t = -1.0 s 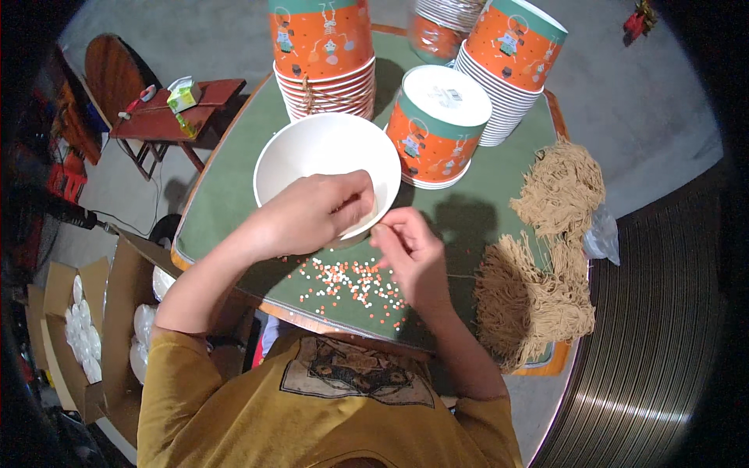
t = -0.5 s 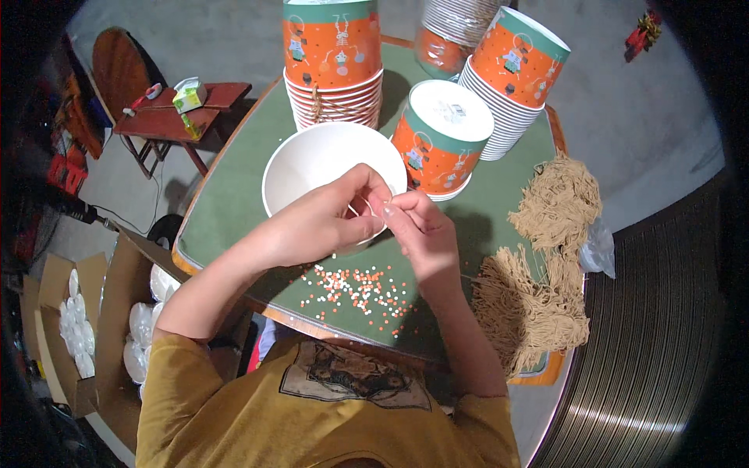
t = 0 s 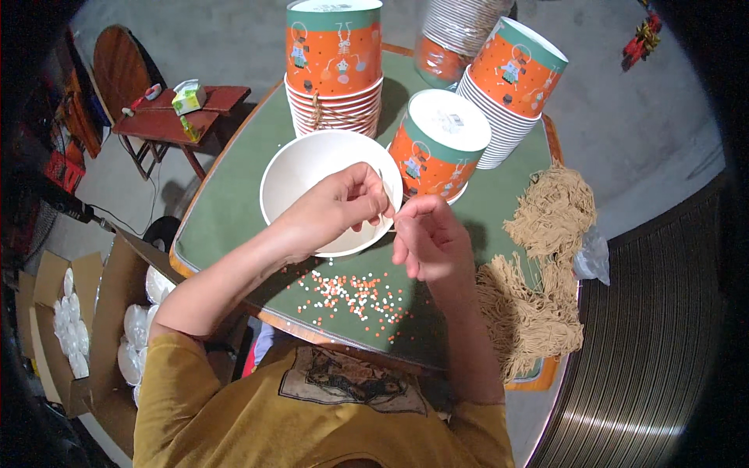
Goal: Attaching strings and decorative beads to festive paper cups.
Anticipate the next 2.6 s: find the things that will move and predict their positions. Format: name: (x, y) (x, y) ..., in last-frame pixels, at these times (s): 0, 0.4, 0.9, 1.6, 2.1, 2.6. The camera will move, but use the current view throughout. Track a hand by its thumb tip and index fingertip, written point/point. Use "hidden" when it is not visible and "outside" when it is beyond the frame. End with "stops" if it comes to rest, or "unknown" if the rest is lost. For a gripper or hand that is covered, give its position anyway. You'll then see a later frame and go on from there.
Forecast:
tan twine string: (387, 211) (409, 216) (411, 216) (408, 200) (401, 202) (398, 217)
left hand: (385, 204)/(379, 207) (398, 223)/(390, 228) (392, 222)/(392, 233) (395, 215)/(393, 226) (389, 205)/(389, 209) (386, 217)/(396, 196)
right hand: (402, 217)/(398, 216) (418, 182)/(406, 183) (431, 220)/(423, 228) (388, 235)/(398, 233) (405, 239)/(407, 223) (394, 225)/(405, 219)

